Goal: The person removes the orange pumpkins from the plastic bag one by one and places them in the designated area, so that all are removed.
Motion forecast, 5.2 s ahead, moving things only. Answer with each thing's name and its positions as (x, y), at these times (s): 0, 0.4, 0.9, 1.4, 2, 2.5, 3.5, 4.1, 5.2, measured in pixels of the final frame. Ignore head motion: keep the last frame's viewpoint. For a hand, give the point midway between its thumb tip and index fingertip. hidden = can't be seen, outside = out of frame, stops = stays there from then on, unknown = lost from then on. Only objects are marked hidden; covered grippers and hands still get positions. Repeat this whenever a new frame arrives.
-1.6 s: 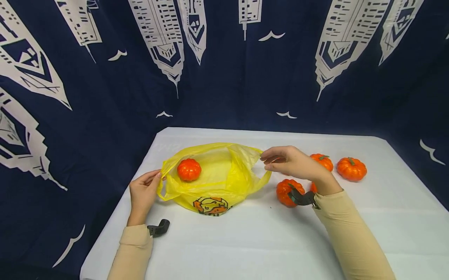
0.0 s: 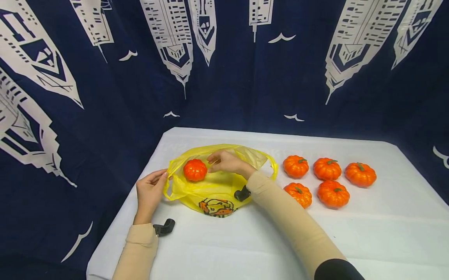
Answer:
small orange pumpkin: (195, 170) (195, 170) (195, 170) (195, 170) (197, 173) (200, 175) (208, 172) (219, 175) (263, 178)
right hand: (212, 165) (209, 168) (208, 171) (207, 171) (209, 172) (211, 172) (220, 168) (230, 171) (274, 172)

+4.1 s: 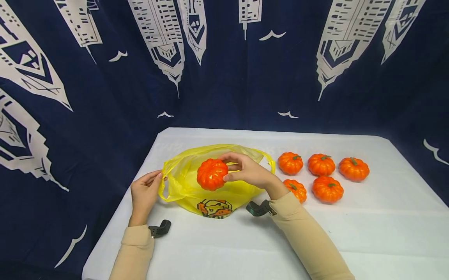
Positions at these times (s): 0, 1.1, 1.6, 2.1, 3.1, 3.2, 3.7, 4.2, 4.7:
small orange pumpkin: (213, 174) (255, 176) (277, 181) (304, 188) (365, 191) (366, 193) (370, 194) (367, 193) (364, 194)
right hand: (224, 170) (267, 170) (287, 173) (313, 180) (370, 185) (371, 185) (371, 182) (368, 187) (366, 188)

